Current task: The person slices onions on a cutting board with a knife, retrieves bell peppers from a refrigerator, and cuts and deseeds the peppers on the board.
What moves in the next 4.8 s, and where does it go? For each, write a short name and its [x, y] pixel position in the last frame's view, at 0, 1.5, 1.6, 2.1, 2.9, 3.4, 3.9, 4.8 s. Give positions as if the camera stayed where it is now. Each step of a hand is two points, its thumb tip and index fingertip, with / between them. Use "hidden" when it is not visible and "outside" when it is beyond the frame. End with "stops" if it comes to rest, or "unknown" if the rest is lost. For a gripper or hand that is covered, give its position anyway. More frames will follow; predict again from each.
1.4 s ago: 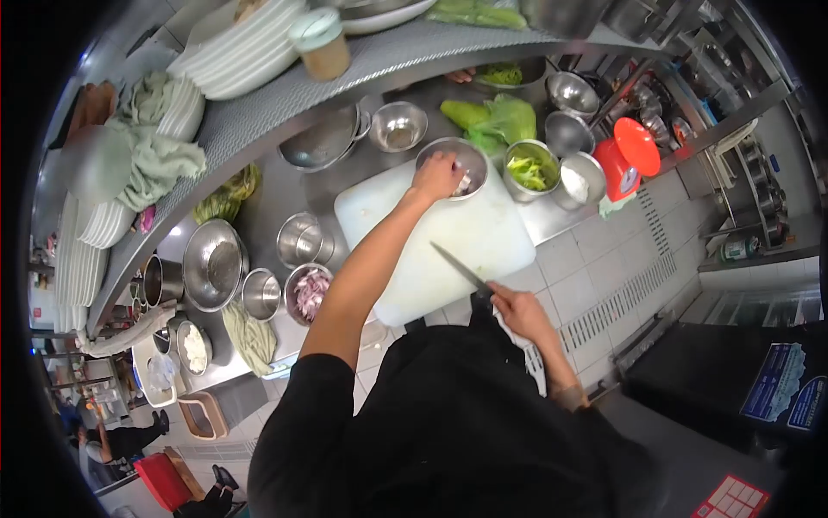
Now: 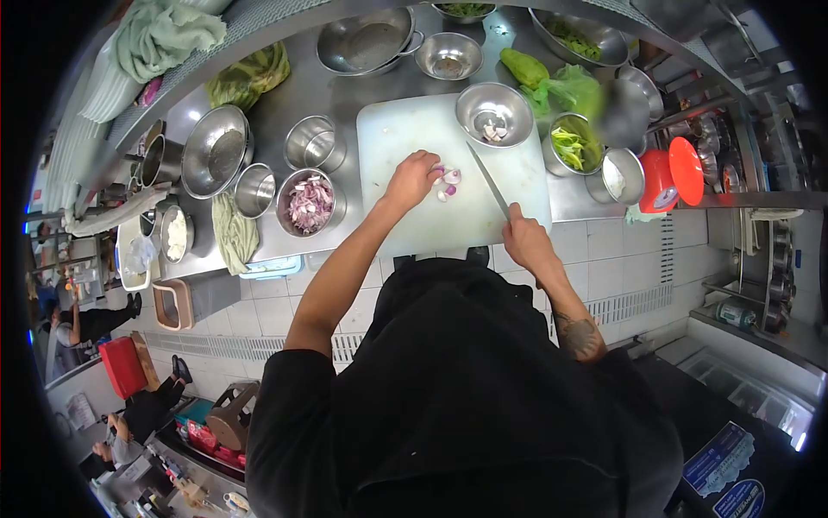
orange-handled kitchen knife: [501, 203] [513, 203] [514, 200] [507, 202] [502, 219] [502, 210] [489, 204] [489, 223]
red onion pieces: [446, 181] [460, 187] [461, 185] [476, 191] [454, 182] [468, 188] [476, 191] [454, 189]
left hand: [436, 172]/[437, 166] [485, 195]/[499, 190] [484, 196]/[498, 190] [480, 200]/[493, 193] [450, 183]/[451, 174] [465, 204]/[474, 194] [463, 208]/[474, 197] [437, 190]/[441, 185]
right hand: [507, 227]/[516, 219] [522, 239]/[523, 232] [525, 233]/[525, 226] [520, 232]/[521, 225] [509, 239]/[515, 233] [511, 234]/[516, 229] [506, 232]/[506, 226] [498, 245]/[504, 238]

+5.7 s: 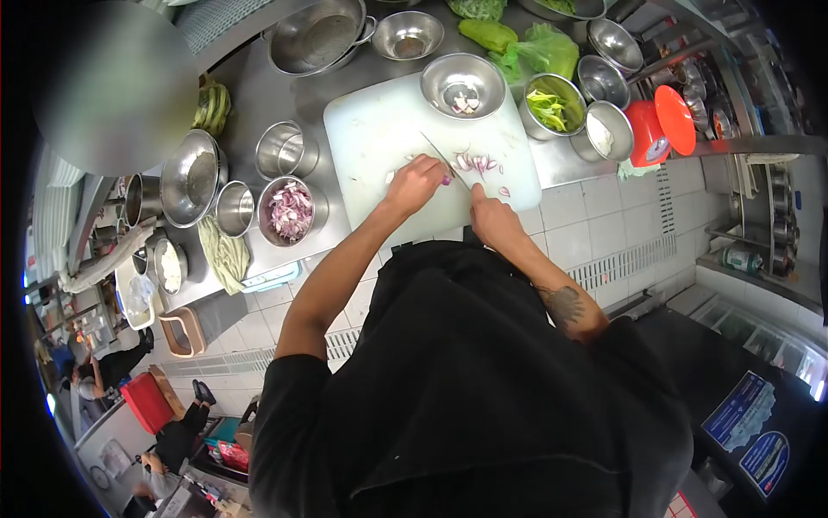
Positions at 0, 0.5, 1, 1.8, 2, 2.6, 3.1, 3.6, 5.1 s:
orange-handled kitchen knife: [464, 181] [458, 187] [465, 192] [437, 191] [438, 199] [423, 196] [439, 200] [526, 192] [463, 203]
red onion pieces: [455, 170] [460, 167] [465, 164] [465, 164] [465, 164] [465, 164] [465, 164] [465, 164] [419, 177]
left hand: [440, 176]/[441, 173] [442, 191]/[445, 184] [401, 182]/[403, 173] [388, 187]/[390, 180] [365, 189]/[373, 179] [386, 198]/[391, 186] [397, 202]/[411, 180] [367, 184]/[353, 161] [407, 164]/[403, 142]
right hand: [478, 207]/[483, 201] [481, 218]/[481, 209] [481, 216]/[483, 208] [451, 216]/[455, 208] [454, 223]/[458, 214] [444, 223]/[444, 215] [446, 216]/[453, 213] [524, 217]/[532, 209] [475, 234]/[477, 230]

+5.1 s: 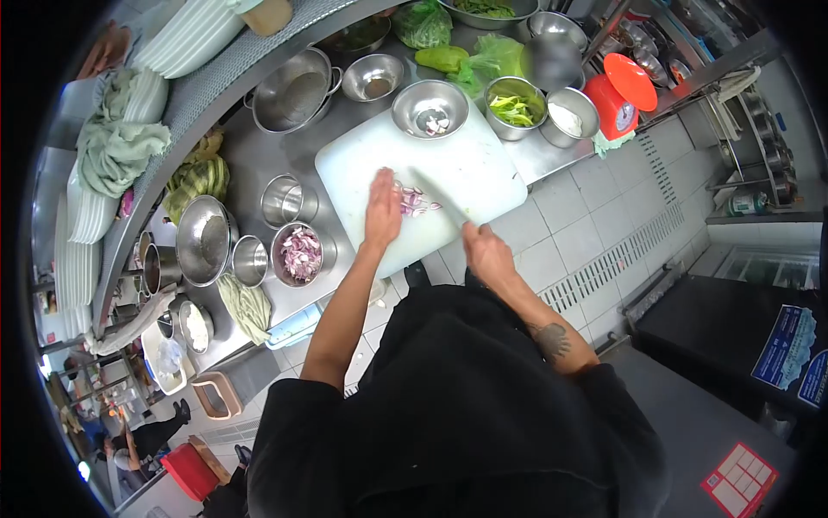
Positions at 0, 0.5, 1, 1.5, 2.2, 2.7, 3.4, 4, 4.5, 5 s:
orange-handled kitchen knife: [457, 216] [507, 221] [432, 250] [405, 217] [401, 187] stops
shallow steel bowl: [430, 110] [430, 110] [430, 110] [430, 110] [430, 110] [430, 110] [285, 243] [357, 143] [565, 70] [565, 70]
steel pot of sliced onions: [301, 254] [301, 254] [301, 254] [301, 254] [301, 254] [301, 254] [307, 262] [306, 252] [381, 226] [684, 170]
red onion pieces: [411, 201] [422, 195] [401, 217] [297, 245] hidden hidden hidden hidden hidden hidden
left hand: [396, 190]/[389, 172] [432, 194]/[419, 178] [395, 210]/[390, 199] [273, 248]/[269, 244] [268, 245]/[266, 234] [241, 278]/[240, 269] [289, 283]/[284, 284] [293, 276]/[294, 285] [359, 254]/[360, 268] [677, 159]/[679, 161]
right hand: [472, 239]/[473, 235] [517, 226]/[511, 234] [427, 252]/[422, 254] [421, 236]/[419, 225] [322, 483]/[340, 466] [447, 120]/[458, 143] [317, 240]/[272, 232] [388, 161]/[396, 113] [599, 120]/[589, 124] [705, 251]/[705, 247]

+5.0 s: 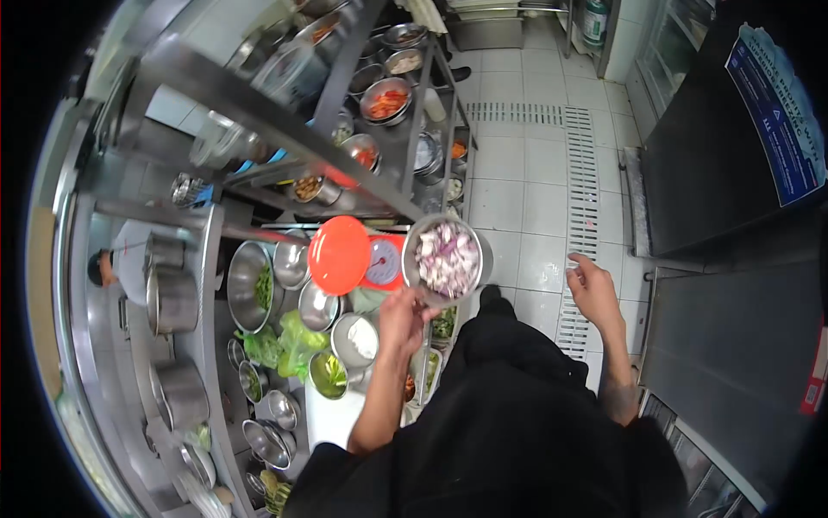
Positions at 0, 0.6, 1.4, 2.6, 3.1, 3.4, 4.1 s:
steel pot of sliced onions: [445, 259] [354, 73] [360, 91] outside hidden hidden hidden
white towel: [428, 16] [428, 16] [428, 16] outside outside stops
left hand: [415, 289]/[416, 290] [344, 72]/[345, 70] [342, 80]/[342, 82] outside [609, 199]/[605, 216] [608, 242]/[606, 250] [641, 325]/[641, 321]
right hand: [566, 275]/[566, 261] [635, 172]/[633, 171] [585, 36]/[584, 36] outside [523, 83]/[524, 84] [547, 132]/[548, 130] [484, 367]/[482, 369]

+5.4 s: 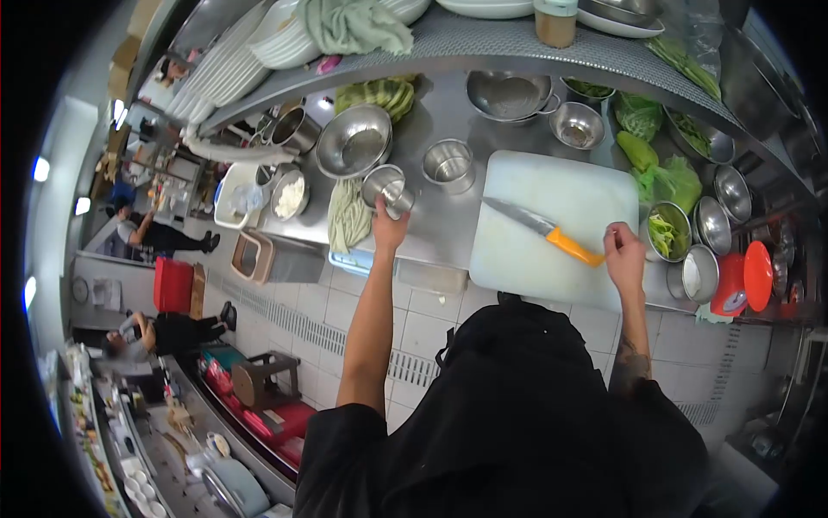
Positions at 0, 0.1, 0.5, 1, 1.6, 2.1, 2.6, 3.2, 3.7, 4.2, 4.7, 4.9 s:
small steel cup: [387, 189] [387, 186] [436, 129] [467, 164] [768, 290] [746, 298] [693, 293] [575, 401] [607, 299] [612, 222] [621, 189] [606, 193]
medium steel canister: [449, 166] [449, 166] [449, 166] [451, 177] [698, 262] [713, 283] [687, 285] [569, 390] [590, 300] [609, 232] [614, 198] [603, 198]
large steel canister: [693, 275] [693, 275] [693, 275] [693, 275] [693, 275] [693, 275] [685, 289] [555, 381] [571, 304] [603, 245] [605, 209] [596, 211]
left hand: [397, 206]/[375, 189] [401, 208]/[392, 204] [435, 166]/[431, 162] [451, 182]/[426, 183] [697, 291]/[685, 280] [716, 311]/[713, 282] [633, 375]/[613, 350] [542, 411]/[536, 393] [561, 347]/[545, 330] [566, 357]/[561, 348] [566, 361]/[563, 354] [568, 363]/[564, 356]
right hand: [612, 230]/[612, 230] [603, 234]/[605, 234] [643, 288]/[644, 289] [673, 331]/[684, 325] [716, 319]/[718, 312] [727, 308]/[722, 303] [702, 305]/[700, 292] [572, 352]/[568, 359] [585, 314]/[571, 317] [611, 243]/[594, 239] [622, 203]/[616, 199] [608, 200]/[604, 197]

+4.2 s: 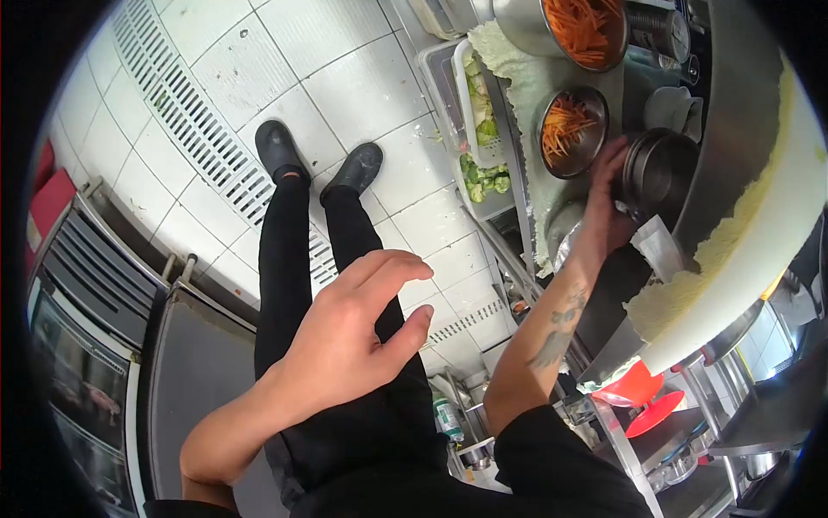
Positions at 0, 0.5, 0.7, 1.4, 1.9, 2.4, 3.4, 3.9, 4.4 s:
small steel cup: [668, 175] [672, 157] [664, 132] hidden hidden hidden hidden hidden hidden
medium steel canister: [651, 172] [654, 144] [647, 124] hidden hidden hidden hidden hidden hidden
large steel canister: [634, 171] [637, 133] [628, 116] hidden hidden hidden hidden hidden hidden
left hand: [421, 317]/[427, 277] [401, 305]/[403, 271] [402, 314]/[402, 280] outside unknown
right hand: [655, 195]/[634, 148] [669, 170]/[662, 152] [667, 144]/[659, 130] [469, 287]/[447, 277] unknown

